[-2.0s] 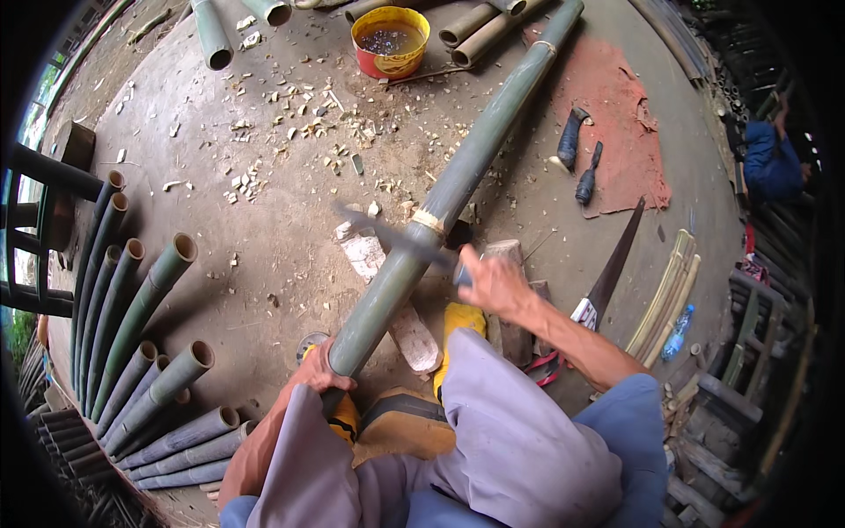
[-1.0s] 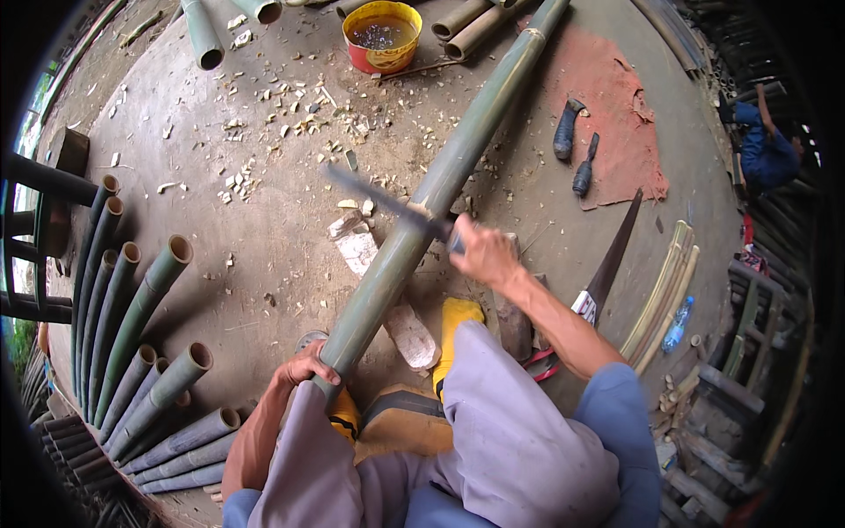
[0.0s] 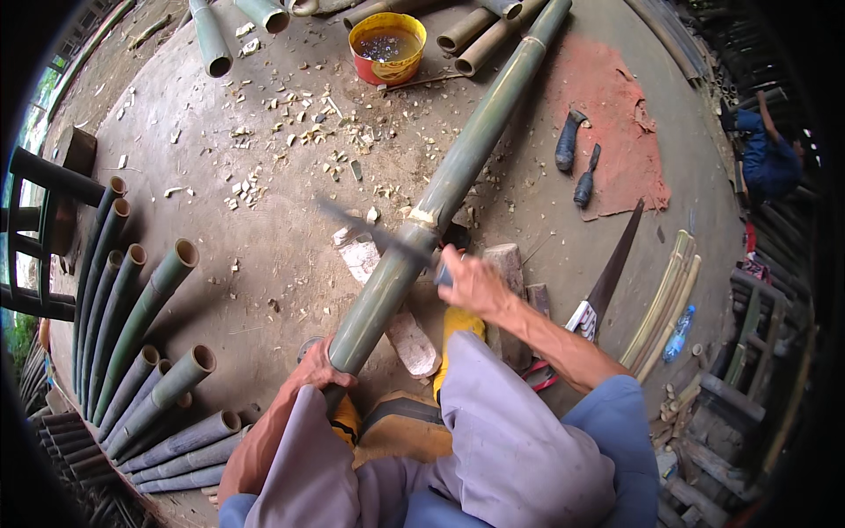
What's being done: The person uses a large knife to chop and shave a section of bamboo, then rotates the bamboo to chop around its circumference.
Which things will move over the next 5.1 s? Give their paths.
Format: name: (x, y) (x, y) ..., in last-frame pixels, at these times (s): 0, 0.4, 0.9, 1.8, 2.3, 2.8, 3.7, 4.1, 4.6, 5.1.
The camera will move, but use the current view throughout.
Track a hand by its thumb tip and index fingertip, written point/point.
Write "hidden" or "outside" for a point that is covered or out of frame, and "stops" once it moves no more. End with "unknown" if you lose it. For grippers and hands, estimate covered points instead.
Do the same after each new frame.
green bamboo pole: (437, 201) (432, 203) (432, 195) (420, 195) (437, 185) (469, 177) (438, 159) (428, 166) (445, 142) (446, 143)
large knife with gray handle: (393, 243) (392, 258) (407, 213) (373, 238) (529, 182) (431, 220) (361, 243) (366, 231) (428, 180) (426, 181)
left hand: (354, 382)/(350, 345) (344, 384)/(347, 355) (330, 382)/(342, 356) (304, 367)/(339, 350) (308, 417)/(292, 386) (372, 372)/(347, 322) (317, 350)/(299, 316) (316, 345)/(288, 323) stops
right hand: (444, 282)/(452, 263) (455, 275)/(462, 260) (451, 258)/(460, 246) (437, 254)/(443, 243) (507, 247)/(523, 241) (442, 292)/(461, 273) (386, 306)/(399, 289) (396, 277)/(408, 264) (404, 248)/(413, 241) (403, 245)/(413, 242)

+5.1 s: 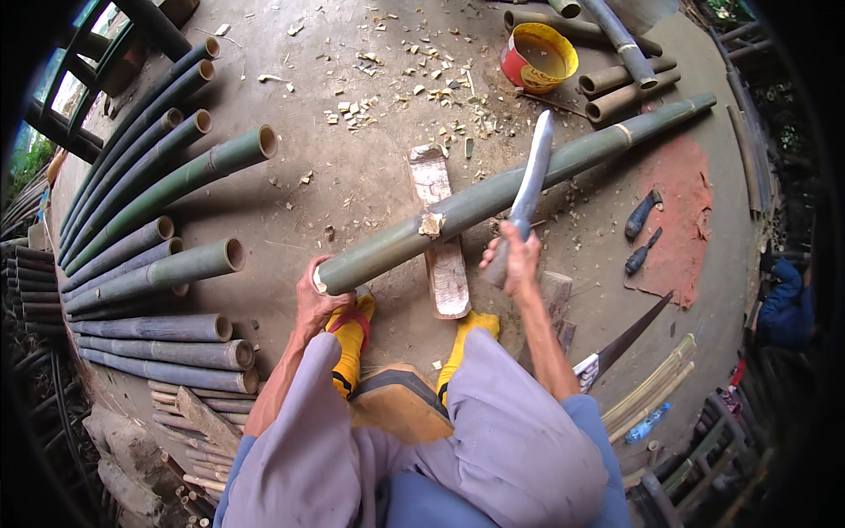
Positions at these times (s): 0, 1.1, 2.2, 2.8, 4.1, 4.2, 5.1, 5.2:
green bamboo pole: (554, 165) (549, 170) (524, 180) (542, 174) (524, 179) stops
large knife with gray handle: (529, 189) (519, 188) (463, 197) (512, 197) (423, 213) (474, 203) (350, 280) (382, 233)
left hand: (354, 295)/(334, 260) (351, 296)/(331, 264) (343, 304)/(323, 268) (341, 306)/(323, 272) (338, 297)/(314, 269) (337, 299)/(314, 270) (334, 300)/(312, 271) (340, 304)/(319, 274)
right hand: (487, 233)/(490, 235) (486, 234)/(490, 232) (439, 260)/(450, 259) (463, 249)/(471, 252) (434, 275)/(446, 270) (446, 259)/(456, 260) (393, 332)/(404, 308) (406, 313)/(421, 282)

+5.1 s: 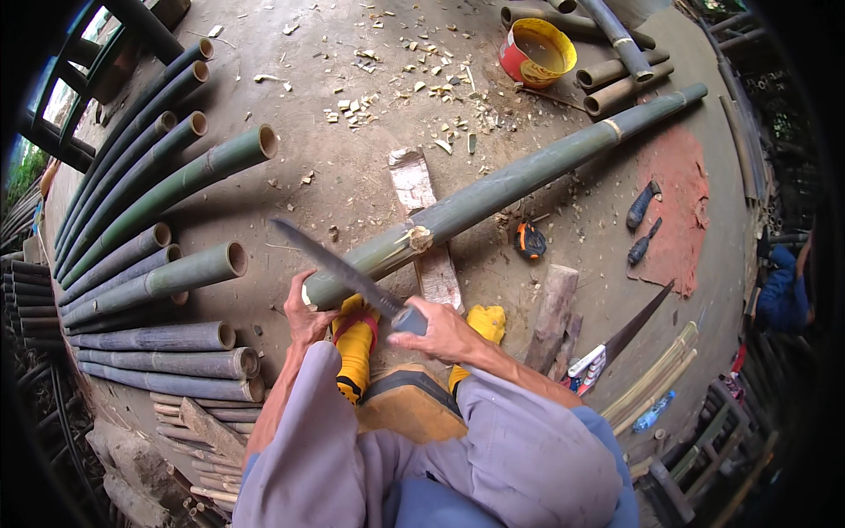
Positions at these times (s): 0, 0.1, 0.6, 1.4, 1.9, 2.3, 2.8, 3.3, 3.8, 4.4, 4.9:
green bamboo pole: (531, 170) (530, 170) (543, 160) (542, 158) (543, 160) (550, 156) (542, 154) (544, 151) stops
large knife with gray handle: (357, 280) (387, 231) (448, 197) (453, 197) (411, 250) (467, 192) (409, 241) (441, 214) (515, 172) (511, 171) (424, 235)
left hand: (339, 301)/(315, 272) (345, 305)/(322, 275) (365, 281)/(350, 247) (363, 286)/(351, 256) (361, 290)/(349, 255) (363, 289)/(355, 254) (368, 291)/(356, 259) (365, 292)/(358, 264) (373, 284)/(360, 255) (370, 292)/(362, 261) (375, 287)/(363, 256)
right hand: (403, 331)/(412, 306) (416, 311)/(429, 278) (445, 267)/(465, 256) (461, 263)/(479, 256) (450, 282)/(467, 272) (463, 260)/(481, 253) (450, 277)/(467, 267) (463, 260)/(481, 252) (483, 237)/(500, 233) (477, 239)/(496, 234) (463, 262)/(479, 254)

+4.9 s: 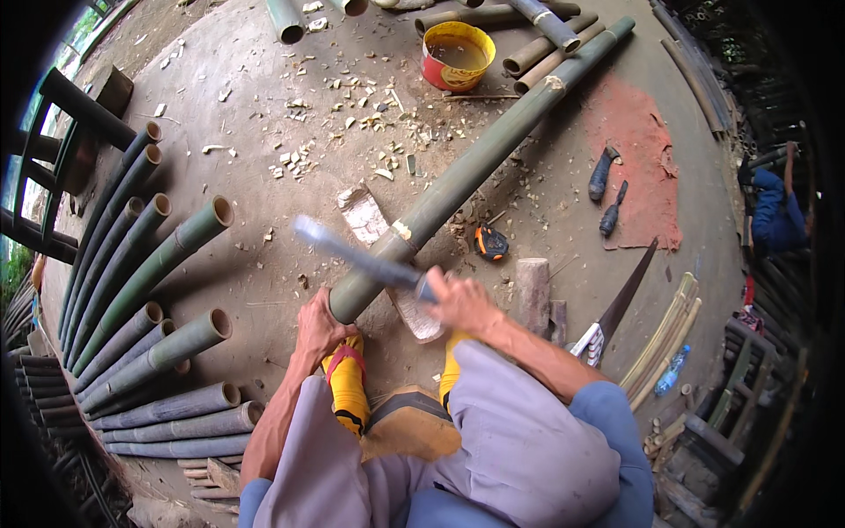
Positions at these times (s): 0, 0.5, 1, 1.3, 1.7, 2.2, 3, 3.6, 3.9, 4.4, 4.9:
green bamboo pole: (488, 149) (484, 151) (488, 155) (489, 152) (486, 150) (489, 150) (482, 158) (463, 186) (468, 222) (461, 227) (347, 182)
large knife with gray handle: (376, 267) (378, 247) (431, 182) (451, 180) (386, 242) (402, 218) (630, 194) (627, 241) (622, 249) stops
left hand: (353, 322)/(335, 295) (353, 324)/(331, 291) (355, 320)/(333, 288) (355, 322)/(335, 296) (352, 325)/(337, 296) (350, 325)/(341, 303) (345, 332)/(334, 305) (275, 415)/(254, 389) (287, 461)/(264, 438) (277, 471)/(253, 451) (304, 500)/(278, 487)
right hand: (429, 281)/(443, 269) (422, 278)/(439, 267) (435, 259)/(455, 250) (442, 249)/(461, 241) (431, 278)/(448, 265) (426, 281)/(445, 265) (591, 228)/(606, 233) (609, 264)/(625, 263) (544, 212)/(535, 208) (476, 215)/(445, 208) (293, 261)/(286, 217)

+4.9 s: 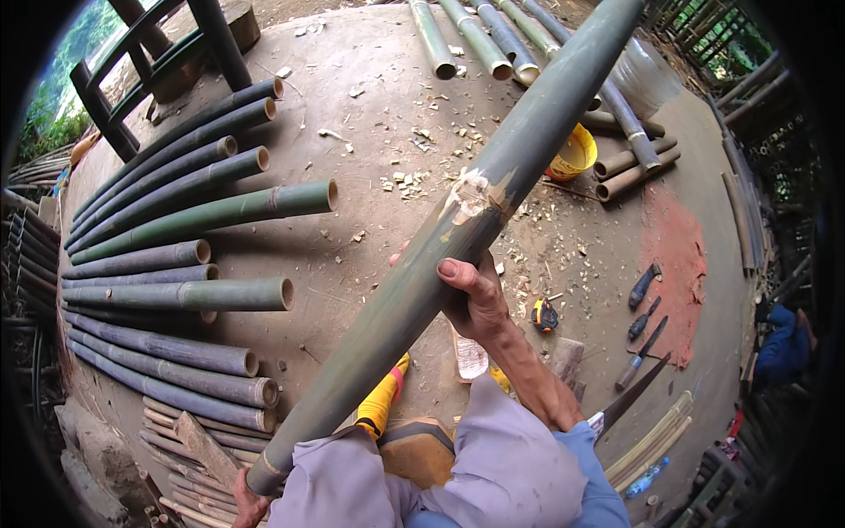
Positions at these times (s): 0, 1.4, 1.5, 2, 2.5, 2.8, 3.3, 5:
green bamboo pole: (465, 222) (590, 292) (601, 306) (503, 273) (355, 282) (347, 285) (449, 270) (512, 217)
left hand: (273, 491)/(251, 469) (465, 267)/(514, 211) (454, 287)/(504, 224) (212, 400)/(197, 364) (211, 427)/(191, 405) (200, 352)/(183, 326) (220, 329)/(210, 301) (439, 300)/(444, 249)
right hand: (446, 266)/(429, 229) (711, 371)/(702, 307) (712, 370)/(702, 308) (528, 308)/(492, 257) (403, 264)/(382, 240) (474, 242)/(455, 213) (511, 266)/(495, 239) (669, 361)/(657, 316)

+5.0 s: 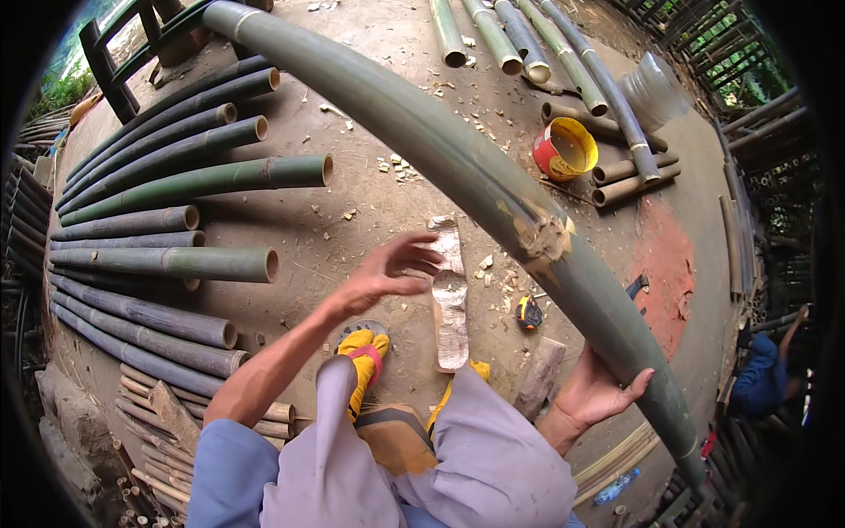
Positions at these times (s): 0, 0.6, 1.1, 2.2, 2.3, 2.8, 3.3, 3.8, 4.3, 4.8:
green bamboo pole: (508, 207) (516, 217) (483, 200) (427, 179) (414, 174) outside stops
left hand: (425, 285)/(435, 235) (514, 243)/(522, 244) (465, 197)/(477, 207) (449, 228)/(445, 227) (432, 217)/(428, 211) (381, 227)/(380, 224) (394, 257)/(404, 265) (381, 252)/(392, 260) (379, 261)/(387, 267) (311, 168)/(316, 188)
right hand: (650, 371)/(642, 325) (577, 425)/(562, 372) (490, 476)/(505, 450) (449, 356)/(461, 315) (445, 341)/(453, 307) (408, 252)/(408, 230) (373, 308)/(381, 305) (370, 301)/(382, 301) (365, 315)/(375, 313) (408, 300)/(409, 293)

